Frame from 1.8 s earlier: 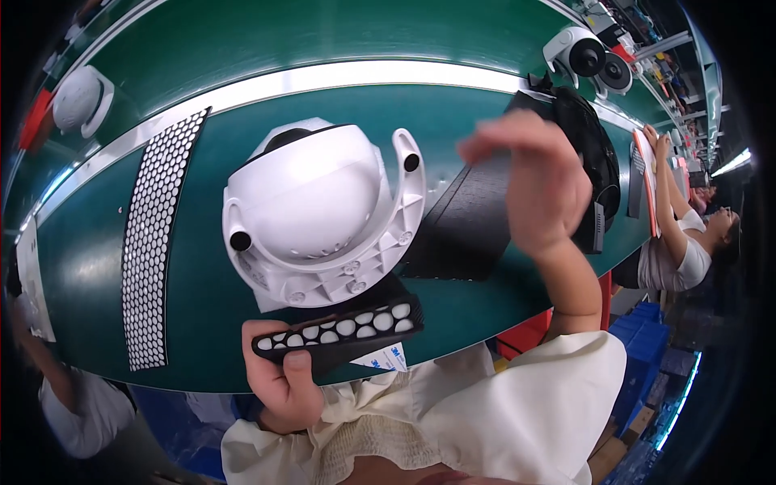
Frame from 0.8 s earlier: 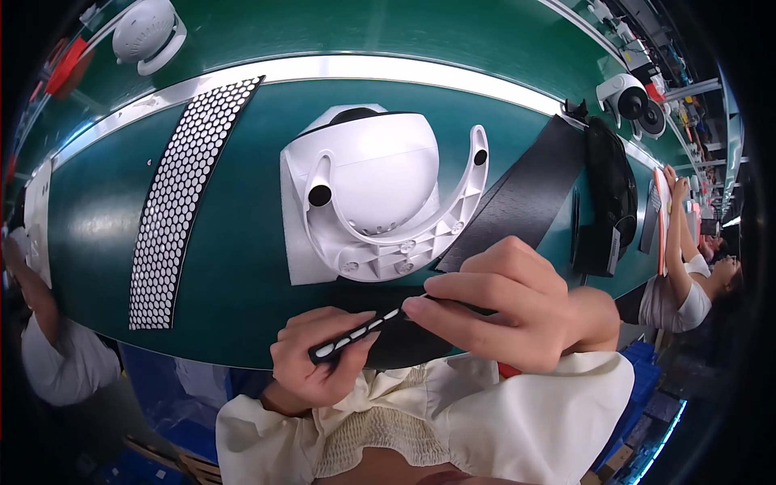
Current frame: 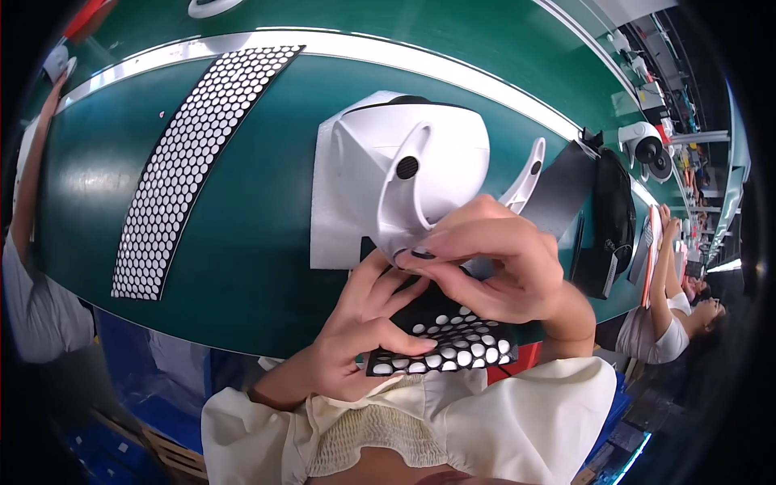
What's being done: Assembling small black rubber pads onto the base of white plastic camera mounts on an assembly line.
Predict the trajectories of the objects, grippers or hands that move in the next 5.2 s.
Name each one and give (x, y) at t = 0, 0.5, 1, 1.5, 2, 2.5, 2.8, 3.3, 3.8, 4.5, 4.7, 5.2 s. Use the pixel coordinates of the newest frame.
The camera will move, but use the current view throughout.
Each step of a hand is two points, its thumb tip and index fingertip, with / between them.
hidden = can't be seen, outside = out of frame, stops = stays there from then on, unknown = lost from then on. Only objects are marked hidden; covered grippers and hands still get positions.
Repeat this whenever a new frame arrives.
black sheet of adhesive rubber pads: (443, 342) (444, 355) (435, 345) (436, 333) (436, 336) (443, 338) (445, 313) (460, 313) (465, 320) (458, 320) stops
small round black rubber pad: (423, 255) (399, 286) (435, 317) (478, 273) (439, 293) (400, 285) (471, 235) (444, 233) (449, 230) (449, 235) (449, 236) (442, 232)
left hand: (419, 366)/(435, 356) (408, 356)/(435, 358) (414, 357)/(430, 344) (410, 361)/(424, 347) (407, 354)/(422, 339) (409, 350)/(426, 335) (422, 344)/(437, 316) (435, 340)/(447, 315) (438, 349)/(454, 322) (436, 352)/(446, 319) (429, 353)/(440, 316) (431, 345)/(440, 314)
right hand: (426, 261)/(431, 233) (428, 275)/(413, 274) (423, 283)/(425, 302) (452, 279)/(460, 261) (431, 272)/(434, 280) (429, 272)/(439, 285) (478, 233)/(484, 222) (469, 236)/(467, 226) (460, 245)/(464, 222) (466, 246)/(460, 231) (464, 237)/(460, 231) (463, 237)/(455, 224)

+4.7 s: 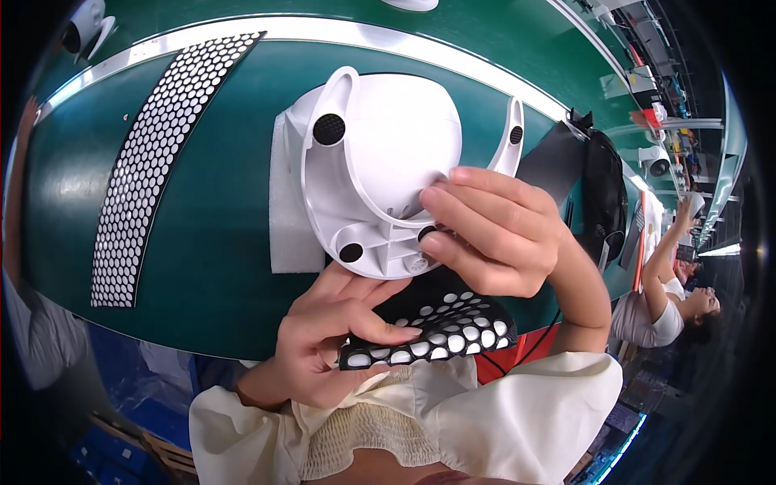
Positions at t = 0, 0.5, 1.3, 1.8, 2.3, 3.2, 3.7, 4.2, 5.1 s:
black sheet of adhesive rubber pads: (434, 330) (434, 328) (411, 346) (390, 359) (413, 323) (431, 327) (399, 329) (425, 329) (412, 328)
small round black rubber pad: hidden hidden hidden hidden hidden (413, 256) (390, 302) (451, 302) (446, 341)
left hand: (405, 365)/(415, 327) (407, 357)/(415, 325) (370, 353)/(349, 325) (400, 349)/(399, 338) (404, 325)/(397, 308) (421, 341)/(400, 237) (411, 328)/(402, 250) (407, 344)/(399, 257) (405, 331)/(400, 250)
right hand: (443, 236)/(438, 231) (442, 235)/(432, 222) (445, 351)/(457, 319) (450, 382)/(420, 359) (451, 350)/(445, 343) (429, 266)/(431, 238) (441, 282)/(423, 289) (447, 284)/(463, 293) (447, 269)/(453, 311)

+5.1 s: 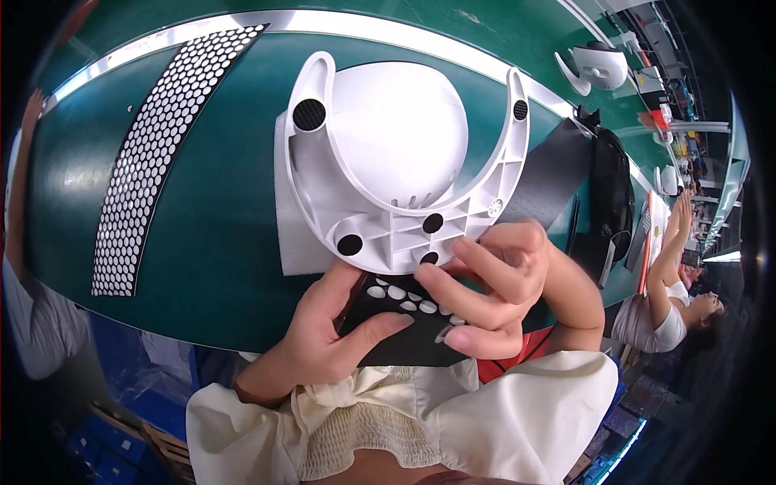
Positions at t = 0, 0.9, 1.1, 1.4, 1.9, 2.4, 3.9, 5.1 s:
white plastic camera mount: (394, 160) (426, 162) (426, 163) (423, 159) (422, 166) (443, 183) (630, 64) (630, 64)
white plastic camera mount: (598, 67) (598, 67) (598, 67) (598, 67) (598, 67) (598, 67) (598, 67) (665, 148)
black sheet of adhesive rubber pads: (410, 321) (428, 319) (426, 318) (429, 316) (420, 320) (392, 319) (304, 259) (258, 269)
small round black rubber pad: (349, 245) (349, 245) (349, 245) (349, 245) (349, 245) (281, 249) hidden hidden
small round black rubber pad: (433, 223) (433, 223) (433, 223) (433, 223) (433, 223) (370, 239) hidden hidden
small round black rubber pad: (429, 258) (429, 258) (429, 258) (429, 258) (429, 258) (380, 275) hidden hidden
small round black rubber pad: (444, 336) (486, 209) (482, 209) (480, 204) hidden hidden hidden hidden
left hand: (403, 324)/(399, 240) (405, 306)/(392, 226) (406, 306)/(393, 226) (407, 303)/(393, 225) (395, 302)/(384, 228) (357, 301)/(338, 223) (216, 225)/(226, 196) (171, 230)/(188, 218)
right hand: (447, 261)/(451, 304) (505, 219)/(503, 203) (495, 219)/(500, 204) (495, 226)/(503, 199) (478, 218)/(467, 185) (429, 238)/(411, 175) (627, 80)/(625, 83) (629, 134)/(626, 132)

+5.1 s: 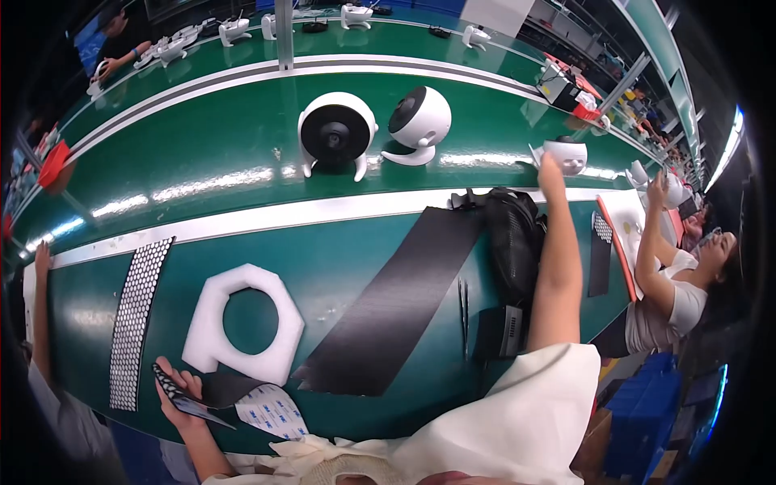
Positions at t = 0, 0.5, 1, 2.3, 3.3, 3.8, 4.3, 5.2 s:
white plastic camera mount: (563, 158) (515, 108) (234, 322) (233, 324) (233, 324) (244, 326) (227, 328) (248, 322)
black sheet of adhesive rubber pads: (212, 400) (228, 412) (204, 438) (199, 421) (213, 405) (256, 420) (254, 416) (252, 410)
small round black rubber pad: hidden hidden hidden hidden hidden (159, 284) (155, 292) (126, 235)
left hand: (154, 375)/(164, 369) (196, 414)/(194, 398) (189, 437)/(166, 397) (224, 423)/(212, 407) (211, 409)/(202, 394) (251, 425)/(234, 419) (250, 421)/(234, 414) (249, 417)/(234, 408)
right hand: (546, 161)/(544, 160) (596, 73)/(571, 76) (249, 280)/(251, 300) (228, 427)/(210, 409) (201, 397)/(179, 392) (168, 304)/(161, 279) (167, 308)/(154, 284) (147, 332)/(146, 227)

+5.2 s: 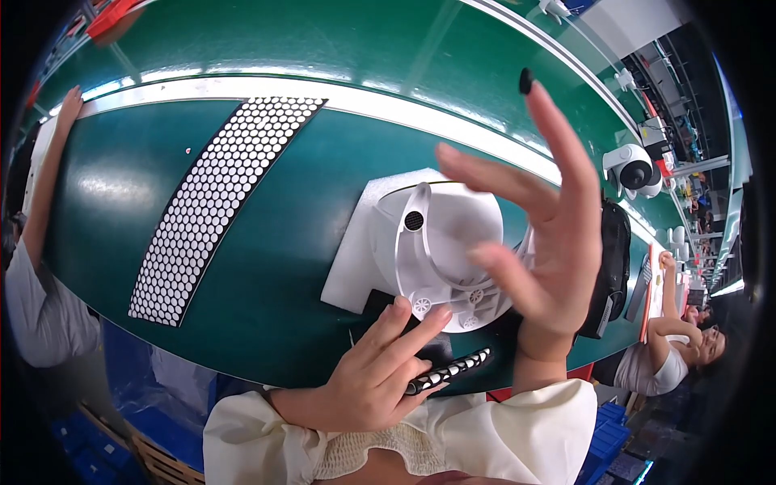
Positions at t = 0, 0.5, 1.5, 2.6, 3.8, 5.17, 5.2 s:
white plastic camera mount: (449, 252) (453, 264) (438, 241) (407, 223) (438, 233) stops
black sheet of adhesive rubber pads: (446, 369) (454, 365) (432, 353) (410, 334) (427, 346) (413, 353) (412, 354)
small round black rubber pad: (413, 221) (422, 227) (358, 200) stops
small round black rubber pad: (525, 81) (385, 129) (536, 201) (502, 194) (530, 220) hidden hidden
left hand: (432, 376)/(415, 365) (436, 366)/(420, 357) (420, 363)/(406, 348) (396, 345)/(382, 327) (413, 359)/(401, 342) (402, 374)/(388, 363) (400, 375)/(386, 364)
right hand: (465, 271)/(540, 97) (432, 216)/(399, 140) (546, 204)/(538, 197) (508, 238)/(513, 193) (537, 217)/(502, 180) (524, 215)/(497, 185) (524, 213)/(501, 183)

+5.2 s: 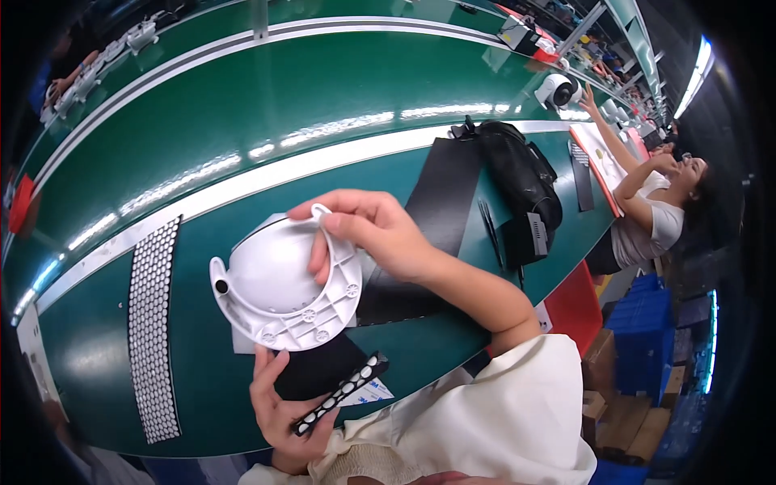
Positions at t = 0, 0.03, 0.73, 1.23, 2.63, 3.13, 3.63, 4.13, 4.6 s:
white plastic camera mount: (285, 279) (286, 280) (279, 287) (279, 287) (250, 285) (247, 291) (244, 296) (248, 296) (233, 309)
black sheet of adhesive rubber pads: (333, 382) (330, 384) (293, 391) (288, 394) hidden (330, 387) (336, 385) (332, 381) (323, 383)
left hand: (334, 404)/(316, 399) (329, 406)/(312, 402) (305, 398)/(272, 379) (296, 390)/(276, 385) unknown
right hand: (331, 218)/(302, 207) (332, 216)/(305, 203) (333, 382)/(308, 358) (335, 371)/(312, 353) (300, 319)/(292, 312) (302, 321)/(294, 314) (281, 321)/(274, 275) (295, 325)/(290, 283) (264, 306)/(268, 273)

